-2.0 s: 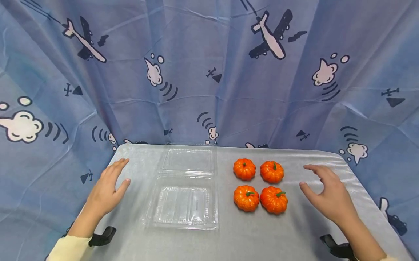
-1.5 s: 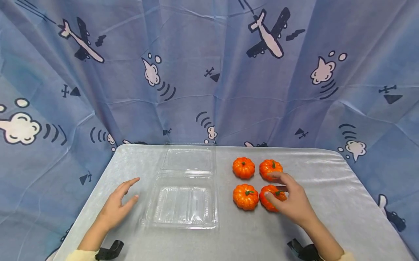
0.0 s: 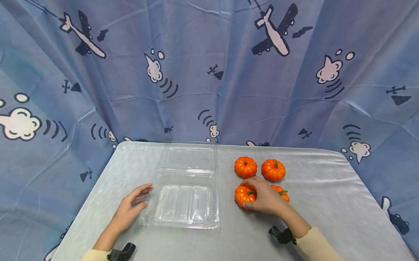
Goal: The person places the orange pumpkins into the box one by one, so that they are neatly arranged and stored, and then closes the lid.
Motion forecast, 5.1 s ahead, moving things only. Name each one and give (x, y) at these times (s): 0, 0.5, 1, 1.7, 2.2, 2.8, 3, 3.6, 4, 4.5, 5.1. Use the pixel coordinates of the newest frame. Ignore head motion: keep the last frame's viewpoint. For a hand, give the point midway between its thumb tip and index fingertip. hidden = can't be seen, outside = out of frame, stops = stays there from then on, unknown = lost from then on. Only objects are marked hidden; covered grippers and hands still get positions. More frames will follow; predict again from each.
small orange pumpkin: (246, 196) (245, 196) (242, 192) (222, 189) (201, 192) (176, 198) (171, 200) (166, 203) (164, 206) stops
right hand: (249, 194) (248, 193) (244, 189) (224, 188) (204, 190) (180, 196) (175, 199) (169, 202) (167, 204) (168, 206) (173, 204)

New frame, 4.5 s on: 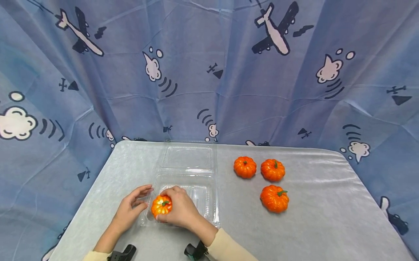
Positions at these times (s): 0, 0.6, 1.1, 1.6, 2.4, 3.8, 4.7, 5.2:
small orange pumpkin: (274, 199) (274, 199) (274, 199) (274, 199) (274, 199) (274, 198) (265, 195) (246, 193)
right hand: (166, 206) (172, 204) (191, 204) (221, 191) (269, 183) (281, 193) (271, 190) (252, 189)

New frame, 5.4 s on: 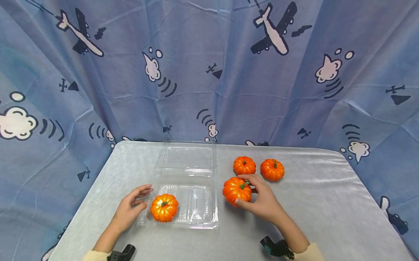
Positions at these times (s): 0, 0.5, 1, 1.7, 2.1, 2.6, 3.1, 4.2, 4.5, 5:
small orange pumpkin: (237, 191) (216, 194) (199, 203) (192, 208) stops
right hand: (244, 189) (222, 193) (204, 201) (196, 207) (195, 207) (196, 208) (195, 207) (228, 172) (238, 165) (245, 161)

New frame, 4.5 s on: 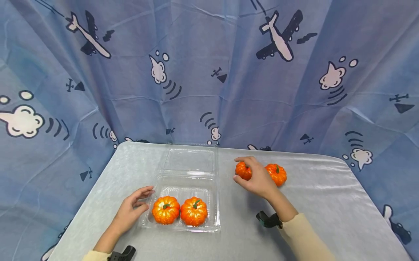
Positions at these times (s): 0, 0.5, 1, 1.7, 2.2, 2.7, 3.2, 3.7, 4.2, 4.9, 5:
small orange pumpkin: (245, 170) (245, 170) (246, 171) (245, 171) (241, 170) (230, 169) (211, 170) (191, 174) (177, 181) (173, 186) (173, 186)
right hand: (241, 168) (247, 165) (250, 164) (248, 166) (242, 166) (231, 167) (213, 170) (194, 175) (180, 182) (176, 187) (176, 187)

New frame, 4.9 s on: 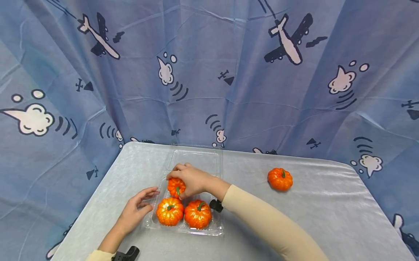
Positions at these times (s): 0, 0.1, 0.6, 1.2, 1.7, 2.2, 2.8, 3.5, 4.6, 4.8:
right hand: (180, 188) (180, 188) (181, 186) (183, 186) (181, 186) (179, 187) (180, 185) (201, 178) (256, 162) (266, 161)

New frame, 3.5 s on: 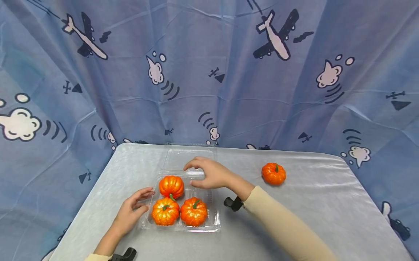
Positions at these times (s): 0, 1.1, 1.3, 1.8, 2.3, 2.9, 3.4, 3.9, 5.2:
small orange pumpkin: (274, 174) (274, 174) (274, 174) (274, 174) (274, 174) (273, 174) (272, 174) (269, 173) (244, 171)
right hand: (195, 176) (249, 158) (259, 157) (277, 161) (280, 165) (279, 168) (278, 168) (275, 168) (249, 169)

